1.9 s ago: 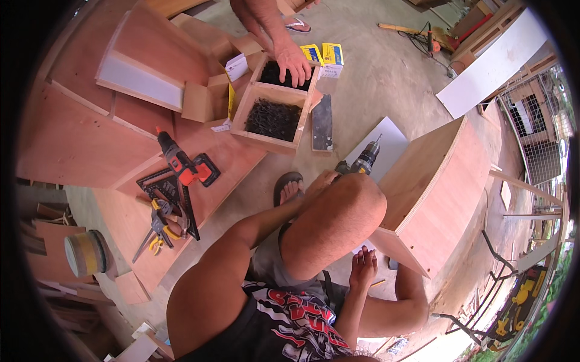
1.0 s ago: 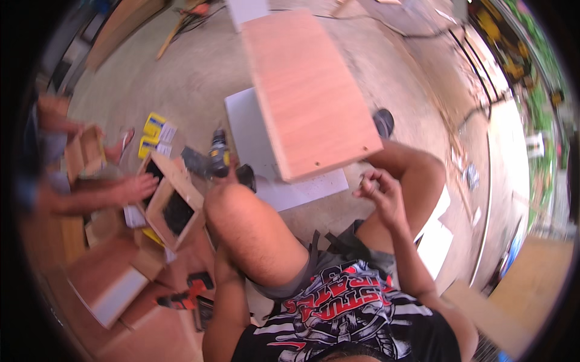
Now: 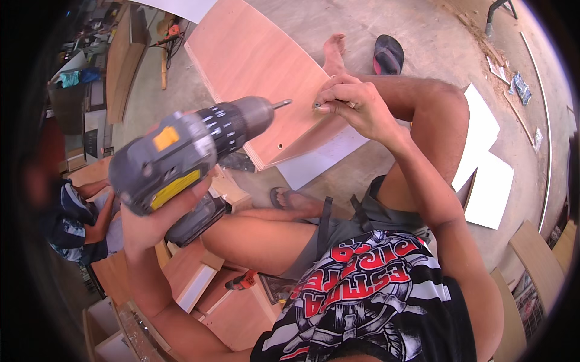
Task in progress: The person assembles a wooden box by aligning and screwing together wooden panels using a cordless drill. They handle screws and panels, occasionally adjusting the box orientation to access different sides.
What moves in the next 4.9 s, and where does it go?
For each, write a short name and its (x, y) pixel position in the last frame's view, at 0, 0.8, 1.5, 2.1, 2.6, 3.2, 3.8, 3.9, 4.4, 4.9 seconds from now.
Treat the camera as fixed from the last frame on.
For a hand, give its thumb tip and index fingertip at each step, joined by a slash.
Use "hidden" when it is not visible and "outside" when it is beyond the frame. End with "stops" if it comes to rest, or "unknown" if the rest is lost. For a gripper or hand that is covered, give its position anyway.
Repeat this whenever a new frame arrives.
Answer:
grey and yellow cordless drill: (179, 158) (216, 133) (227, 111) (231, 104) (209, 137) (219, 130) (156, 170) (160, 166) (203, 130) (210, 127)
plywood box with white interior: (265, 81) (265, 81) (265, 81) (273, 81) (276, 99) (276, 89) (282, 93) stops
small black screw: (317, 105) (313, 118) (315, 117) (337, 113) (322, 123) (321, 122) (283, 149) (284, 148) (311, 127) (314, 126)
left hand: (199, 182)/(189, 149) (240, 172)/(233, 126) (241, 160)/(233, 109) (235, 151)/(231, 119) (209, 162)/(227, 101) (240, 148)/(232, 101) (151, 183)/(178, 130) (157, 182)/(183, 129) (216, 158)/(212, 101) (220, 143)/(224, 97)
right hand: (324, 109)/(321, 102) (321, 123)/(318, 114) (322, 122)/(319, 113) (343, 110)/(335, 94) (334, 124)/(323, 95) (339, 124)/(324, 90) (339, 132)/(342, 107) (342, 131)/(345, 107) (341, 119)/(333, 91) (342, 117)/(330, 92)

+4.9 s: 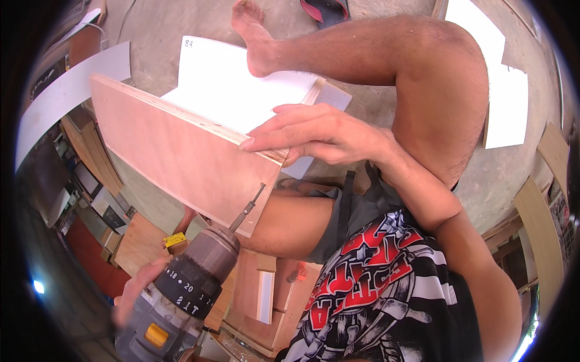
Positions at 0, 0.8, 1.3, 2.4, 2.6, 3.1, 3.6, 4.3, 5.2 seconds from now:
grey and yellow cordless drill: (177, 303) (175, 310) (178, 309) (173, 306) (171, 306) (172, 306) (177, 307) (188, 301) (196, 286)
plywood box with white interior: (213, 136) (214, 143) (214, 138) (224, 137) (227, 134) (222, 134) (219, 137) (216, 136) (215, 133)
left hand: (191, 303)/(161, 259) (173, 291)/(151, 261) (197, 297)/(154, 262) (199, 299)/(160, 259) (194, 301)/(154, 257) (195, 299)/(152, 257) (196, 298)/(155, 257) (200, 280)/(168, 250) (218, 275)/(177, 237)
right hand: (286, 154)/(247, 147) (288, 146)/(250, 132) (296, 141)/(249, 146) (278, 165)/(264, 137) (274, 164)/(263, 138) (276, 159)/(265, 138) (276, 161)/(263, 138) (286, 157)/(270, 142) (280, 162)/(269, 139)

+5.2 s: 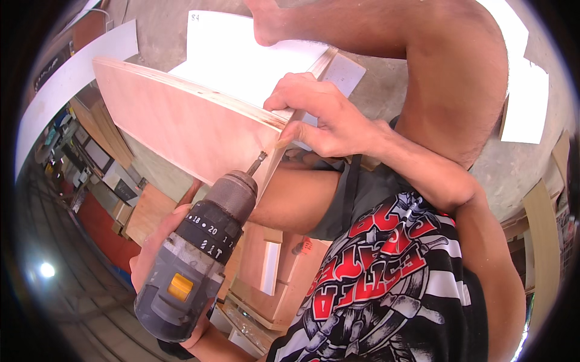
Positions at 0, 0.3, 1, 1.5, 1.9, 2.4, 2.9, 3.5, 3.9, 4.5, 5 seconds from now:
grey and yellow cordless drill: (194, 261) (184, 253) (176, 237) (154, 298) (195, 241) (236, 161) (249, 149) (251, 163) stops
plywood box with white interior: (213, 107) (214, 105) (225, 136) (218, 142) (213, 138) (224, 137) (229, 141) (233, 122) (203, 140) (210, 130) (198, 175)
left hand: (216, 250)/(177, 212) (204, 261)/(172, 224) (203, 246)/(194, 224) (177, 307)/(154, 287) (204, 233)/(192, 215) (251, 135)/(230, 150) (271, 121)/(249, 134) (271, 156)/(268, 149) (221, 183)/(194, 178) (219, 216)/(190, 200) (195, 241)/(187, 223)
right hand: (284, 135)/(273, 111) (282, 134)/(271, 108) (277, 147)/(274, 102) (275, 129)/(276, 78) (281, 117)/(285, 60) (289, 142)/(253, 136) (299, 167)/(252, 172) (296, 114)/(289, 46) (276, 137)/(271, 85) (283, 174)/(279, 132) (184, 242)/(186, 219)

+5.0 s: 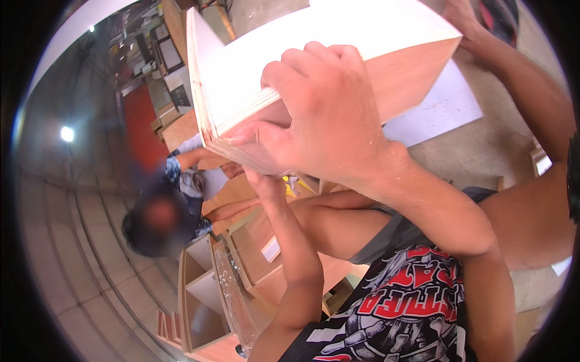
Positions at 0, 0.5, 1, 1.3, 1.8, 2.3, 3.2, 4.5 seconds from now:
plywood box with white interior: (308, 77) (296, 96) (319, 61) (316, 72) (309, 12) outside outside outside
left hand: (248, 150)/(248, 131) (240, 168)/(241, 148) (244, 149)/(250, 133) (234, 138)/(241, 110) (355, 76)/(349, 62) (356, 52)/(344, 52) (347, 45)/(337, 44) outside
right hand: (259, 121)/(285, 94) (223, 151)/(231, 139) (232, 130)/(251, 99) (243, 70)/(279, 40) outside outside unknown

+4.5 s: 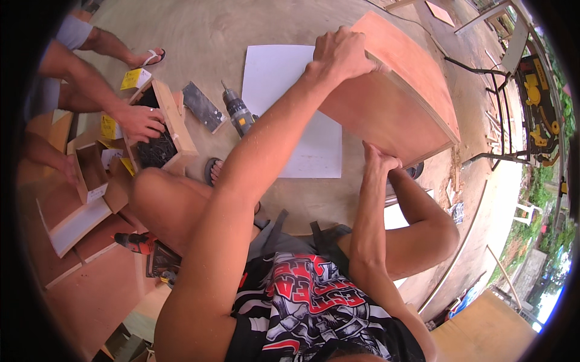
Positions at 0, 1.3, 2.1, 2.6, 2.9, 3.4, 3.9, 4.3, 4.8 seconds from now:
plywood box with white interior: (391, 95) (383, 65) (325, 58) (323, 71) (305, 70) (322, 77) (331, 87) stops
left hand: (382, 75)/(355, 46) (305, 98)/(296, 90) (285, 94)/(288, 94) (280, 85)/(279, 86) (261, 86)/(264, 89) (267, 103)/(275, 106) (283, 127)/(280, 131) (298, 126)/(295, 136) (312, 149)/(304, 142)
right hand: (403, 165)/(387, 130) (419, 138)/(409, 120) (380, 106)/(380, 101) (396, 132)/(388, 134) (379, 111)/(368, 113) (403, 116)/(400, 115) (402, 129)/(405, 129) (401, 127)/(404, 127) (415, 134)/(421, 139)

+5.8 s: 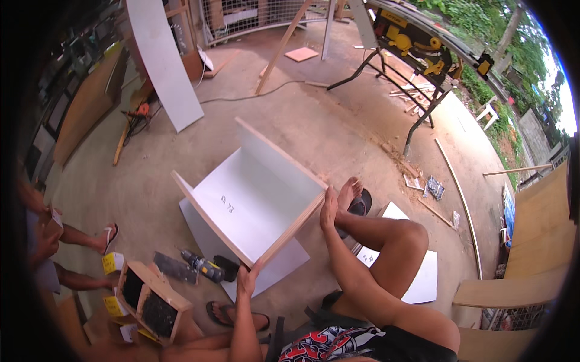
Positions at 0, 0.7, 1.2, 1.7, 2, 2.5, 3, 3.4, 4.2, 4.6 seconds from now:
plywood box with white interior: (251, 195) (252, 195) (252, 194) (251, 196) (249, 199) (251, 200) (252, 205) (254, 206) (259, 205) (256, 201)
left hand: (258, 262)/(254, 257) (259, 260)/(256, 256) (266, 259)/(264, 259) (264, 260)/(263, 261) (259, 260)/(261, 266) (253, 261)/(253, 266) (255, 265)/(249, 272) (251, 268)/(242, 278) (271, 253)/(259, 251) (274, 251)/(264, 251)
right hand: (328, 188)/(326, 189) (324, 185)/(332, 186) (341, 180)/(353, 179) (341, 184)/(346, 179) (343, 187)/(343, 181) (334, 190)/(326, 185) (326, 200)/(317, 199) (317, 210)/(308, 208) (320, 211)/(312, 208) (353, 250)/(346, 249)

